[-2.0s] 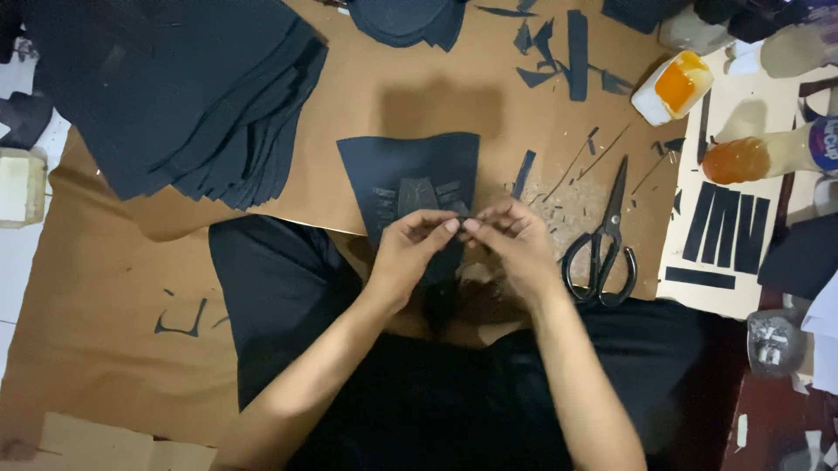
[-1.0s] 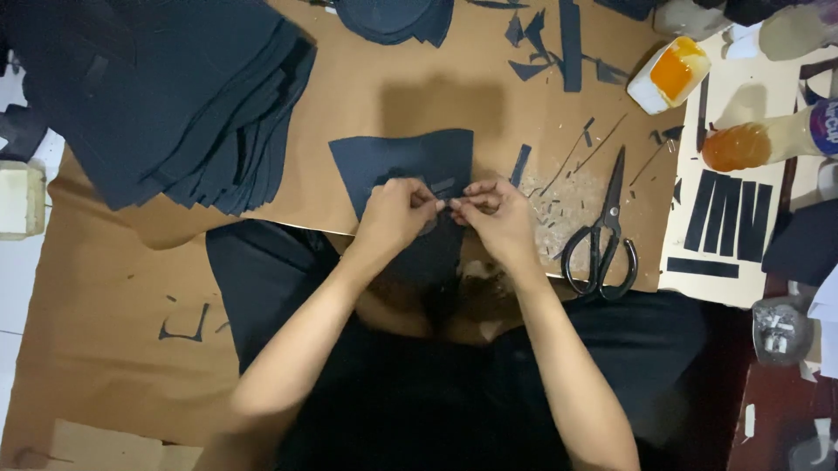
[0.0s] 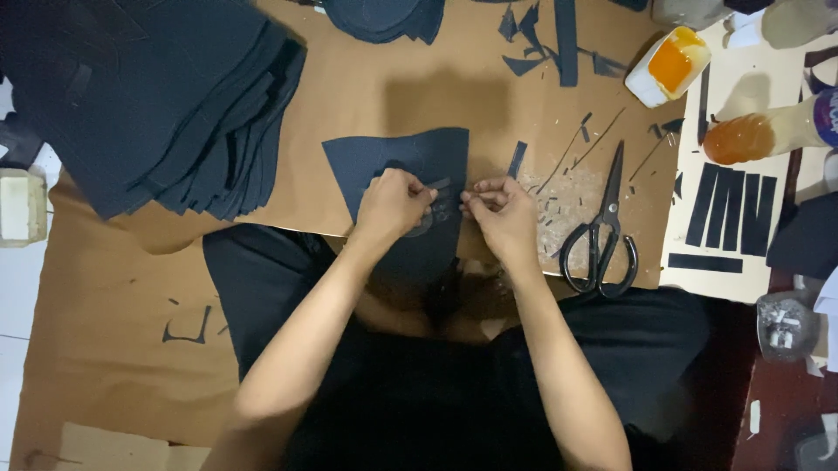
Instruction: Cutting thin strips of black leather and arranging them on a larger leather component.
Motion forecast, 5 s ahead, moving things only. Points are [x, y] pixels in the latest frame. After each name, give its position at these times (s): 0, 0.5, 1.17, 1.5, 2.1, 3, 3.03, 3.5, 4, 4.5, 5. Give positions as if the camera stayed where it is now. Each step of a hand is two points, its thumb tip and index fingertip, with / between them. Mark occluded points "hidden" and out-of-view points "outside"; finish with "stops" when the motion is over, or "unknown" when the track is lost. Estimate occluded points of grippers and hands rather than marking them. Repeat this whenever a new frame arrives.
black scissors: [606, 216] [606, 216] [606, 216] [606, 216] [606, 216] [606, 216] [606, 216] [606, 216] [607, 222] [518, 299] [466, 284]
short black leather strip: [448, 195] [447, 195] [440, 194] [438, 199] stops
left hand: [426, 194]/[426, 198] [428, 196]/[427, 201] [427, 195]/[424, 196] [429, 216]/[423, 214] [418, 200]/[410, 205] [417, 201]/[406, 210] [416, 200]/[406, 209] [421, 199]/[407, 207] [413, 204]/[410, 208] [418, 199]/[408, 218] [415, 201]/[410, 208]
right hand: [468, 195]/[478, 188] [468, 193]/[479, 186] [451, 193]/[470, 187] [454, 191]/[473, 188] [452, 192]/[471, 188] [450, 193]/[470, 189] [450, 193]/[470, 189] [438, 192]/[467, 188] [591, 248]/[627, 244] [524, 316]/[487, 319] [470, 297]/[458, 308]

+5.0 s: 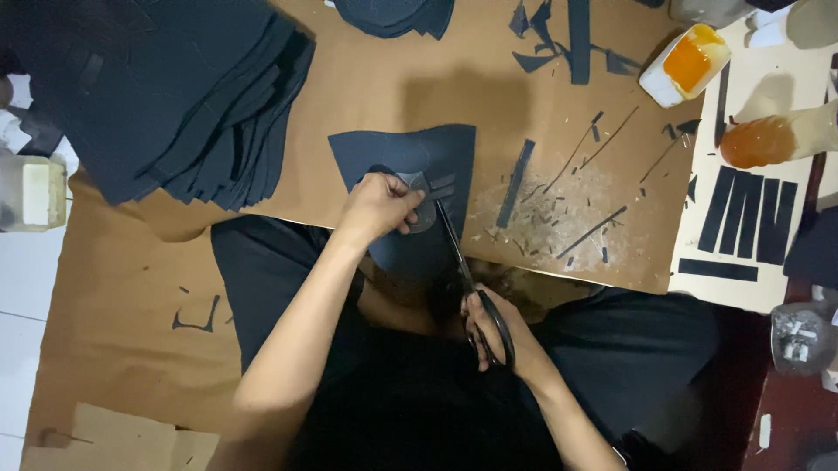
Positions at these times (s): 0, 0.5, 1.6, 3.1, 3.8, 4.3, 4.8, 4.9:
black scissors: [467, 281] [461, 271] [526, 303] [595, 203] stops
short black leather strip: [437, 194] [432, 194] [412, 178] [387, 178] [440, 224] [459, 204] [449, 194] [447, 194]
left hand: [419, 196]/[415, 204] [418, 199]/[414, 202] [409, 191]/[413, 199] [402, 177]/[395, 180] [435, 229]/[440, 223] [421, 250]/[433, 240] [401, 235]/[411, 217] [401, 237]/[413, 218]
right hand: [471, 294]/[459, 305] [453, 284]/[458, 313] [503, 296]/[506, 286] [451, 179]/[471, 178] [447, 223]/[451, 214] [468, 205]/[464, 196] [443, 205]/[450, 186] [444, 202]/[450, 186]

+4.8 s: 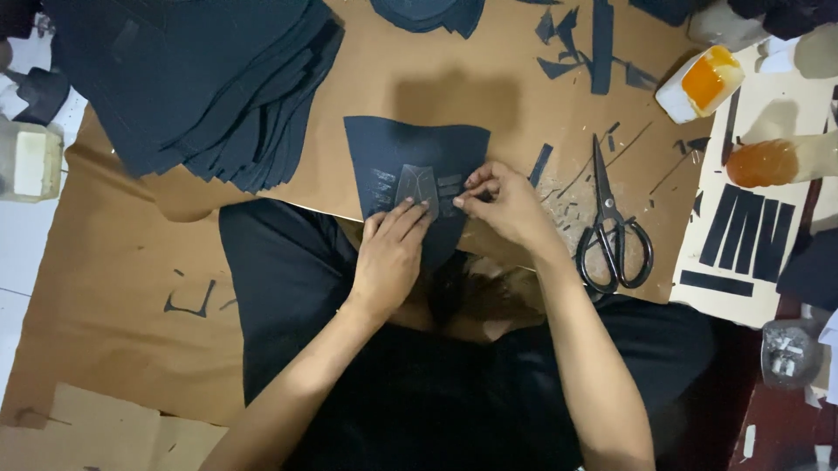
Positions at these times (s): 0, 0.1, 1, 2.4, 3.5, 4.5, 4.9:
black scissors: [608, 212] [608, 212] [608, 212] [608, 212] [601, 220] [475, 288] [473, 281]
left hand: [420, 233]/[432, 215] [421, 234]/[434, 217] [421, 241]/[433, 217] [415, 223]/[441, 204] [461, 231]/[465, 207] stops
right hand: [463, 206]/[470, 187] [463, 203]/[470, 188] [459, 202]/[467, 190] [477, 207]/[491, 190] [581, 273]/[604, 274] [462, 307]/[462, 335] [456, 293]/[455, 325]

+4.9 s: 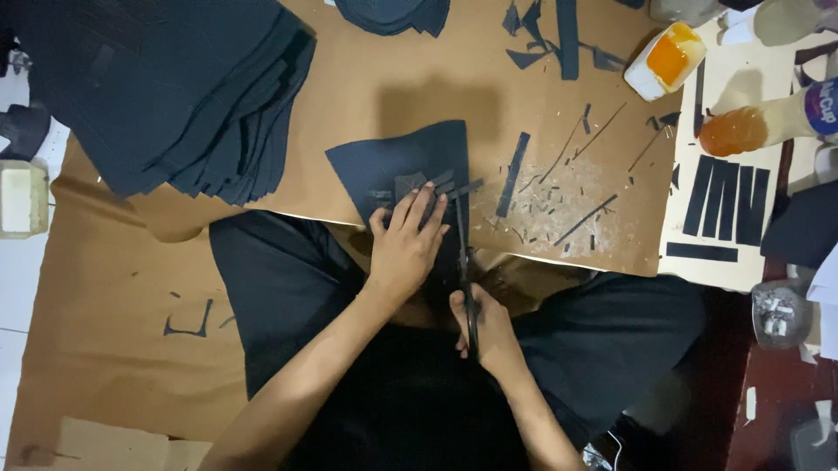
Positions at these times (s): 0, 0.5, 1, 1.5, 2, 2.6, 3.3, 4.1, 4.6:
black scissors: [465, 268] [462, 266] [463, 265] [461, 264] [566, 239] [598, 196] stops
short black leather strip: [465, 188] [464, 189] [465, 188] [465, 188] [470, 187] [470, 187] [490, 198] [451, 213] [457, 213]
left hand: [447, 224]/[444, 200] [448, 225]/[445, 199] [447, 225]/[445, 199] [446, 223]/[444, 199] [448, 219]/[444, 198] [454, 211]/[457, 190] [432, 219]/[439, 205] [449, 213]/[442, 218] [448, 215]/[443, 218]
right hand: [449, 281]/[452, 315] [444, 282]/[446, 311] [450, 281]/[448, 312] [445, 281]/[443, 316] [547, 270]/[570, 262] [563, 202]/[612, 196] [483, 211]/[489, 195] [458, 215]/[476, 200] [474, 212]/[487, 206]

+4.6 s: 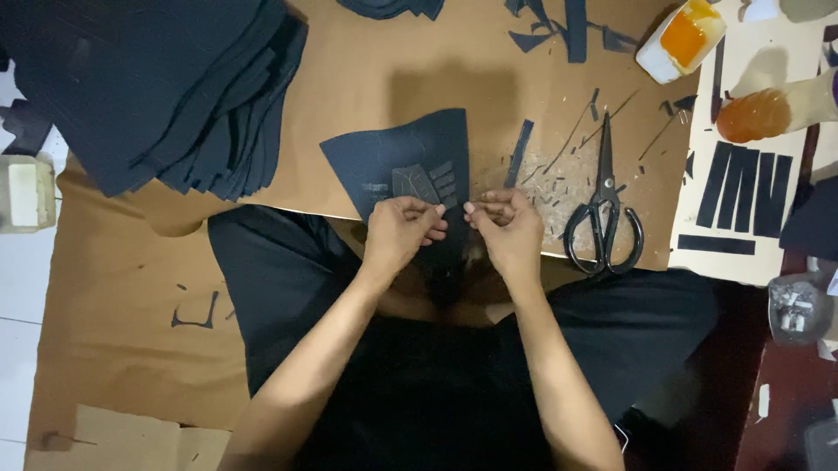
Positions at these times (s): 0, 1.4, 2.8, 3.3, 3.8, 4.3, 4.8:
black scissors: [605, 194] [605, 194] [479, 288] [471, 280] [469, 275] [613, 206] [610, 194]
short black leather strip: [454, 208] [448, 205] [443, 206] [442, 205] [442, 206] [394, 222] [348, 237]
left hand: [445, 210]/[439, 213] [447, 215]/[441, 216] [434, 205]/[436, 220] [434, 210]/[430, 215] [435, 211]/[431, 214] [417, 231]/[429, 254] [391, 237]/[351, 240]
right hand: [472, 207]/[486, 199] [456, 199]/[482, 197] [493, 311]/[473, 336] [475, 298]/[473, 339] [462, 298]/[471, 327] [593, 233]/[635, 222] [488, 201]/[526, 220]

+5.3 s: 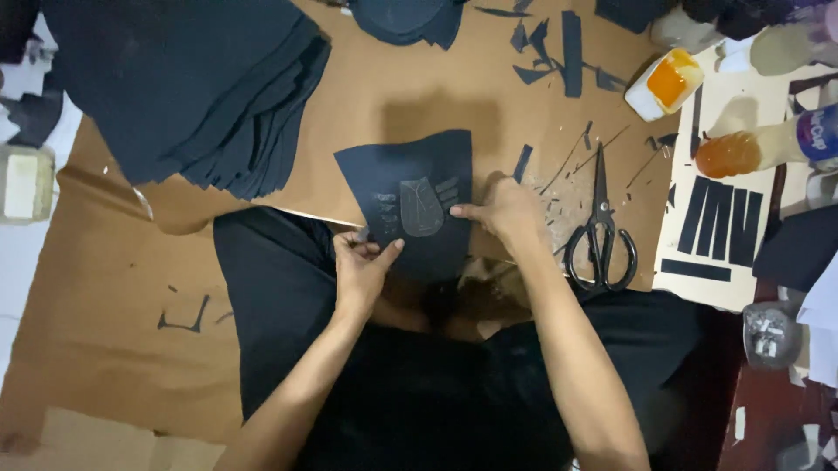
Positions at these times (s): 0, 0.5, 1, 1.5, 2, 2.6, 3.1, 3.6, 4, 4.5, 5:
black leather panel with shield emblem: [416, 199] [416, 201] [413, 203] [417, 199] [417, 199] [417, 199] [416, 198] [419, 168] stops
short black leather strip: [360, 237] [363, 234] [347, 222] [437, 231] hidden hidden hidden hidden hidden hidden hidden
long black leather strip: [521, 165] [521, 165] [521, 165] [521, 165] [521, 165] [521, 165] [521, 165] [534, 181] [539, 182] [539, 175] [586, 189]
left hand: [396, 242]/[361, 240] [397, 243]/[363, 239] [395, 242]/[345, 228] [409, 252]/[430, 236] [397, 244]/[403, 225] [475, 248]/[465, 199] [430, 166]/[415, 121] [425, 113]/[402, 73] [492, 168]/[495, 159] [531, 181]/[517, 169] [574, 153]/[564, 160]
right hand: [454, 212]/[488, 222] [443, 180]/[474, 196] [458, 188]/[489, 175] [458, 233]/[463, 206] [501, 288]/[524, 258] [489, 290]/[500, 271] [503, 211]/[530, 200] [504, 214]/[540, 194] [498, 192]/[532, 194] [502, 207]/[528, 193] [527, 227]/[537, 213]

